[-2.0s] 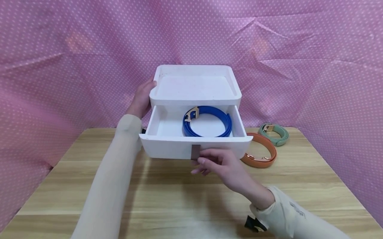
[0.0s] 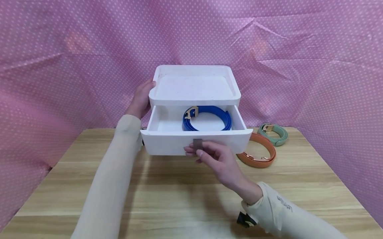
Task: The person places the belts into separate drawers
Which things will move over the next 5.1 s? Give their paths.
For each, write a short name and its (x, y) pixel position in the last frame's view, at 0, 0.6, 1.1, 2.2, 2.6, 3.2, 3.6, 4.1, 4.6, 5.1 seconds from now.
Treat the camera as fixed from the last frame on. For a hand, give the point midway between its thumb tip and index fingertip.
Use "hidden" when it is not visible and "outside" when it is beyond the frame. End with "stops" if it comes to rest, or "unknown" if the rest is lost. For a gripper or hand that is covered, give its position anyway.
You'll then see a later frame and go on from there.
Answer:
white plastic drawer with brown pull tab: (197, 138) (196, 136) (196, 136) (196, 135) (195, 134) (195, 133) (196, 132) (195, 130) stops
right hand: (190, 148) (189, 147) (189, 146) (189, 144) (189, 142) (188, 141) (189, 140) (188, 137) stops

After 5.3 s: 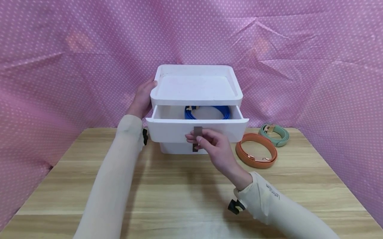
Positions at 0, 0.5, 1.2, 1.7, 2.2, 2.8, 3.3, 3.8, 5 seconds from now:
white plastic drawer with brown pull tab: (197, 127) (198, 126) (198, 124) (198, 123) (198, 122) (198, 121) stops

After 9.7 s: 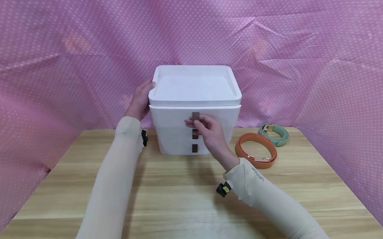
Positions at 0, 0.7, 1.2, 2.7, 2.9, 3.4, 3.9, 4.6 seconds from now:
right hand: (189, 119) (189, 118) (190, 118) (198, 136) (198, 138) (193, 139) (189, 140) (189, 139)

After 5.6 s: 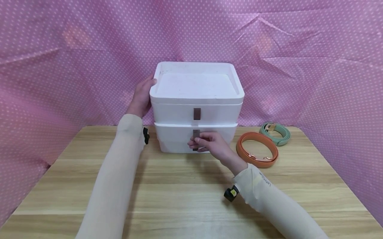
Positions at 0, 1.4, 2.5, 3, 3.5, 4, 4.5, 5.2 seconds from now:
right hand: (190, 140) (191, 143) (191, 145) stops

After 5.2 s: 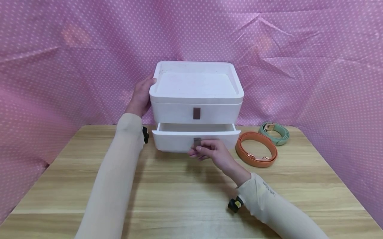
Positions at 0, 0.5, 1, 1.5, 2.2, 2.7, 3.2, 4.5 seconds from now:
white plastic drawer with brown pull tab: (196, 140) (197, 141) (197, 142) (197, 143) (197, 144) (197, 146) (196, 147) (196, 150)
right hand: (191, 148) (191, 149) (192, 151) (192, 152) (191, 154) (191, 155) (190, 157) (190, 160)

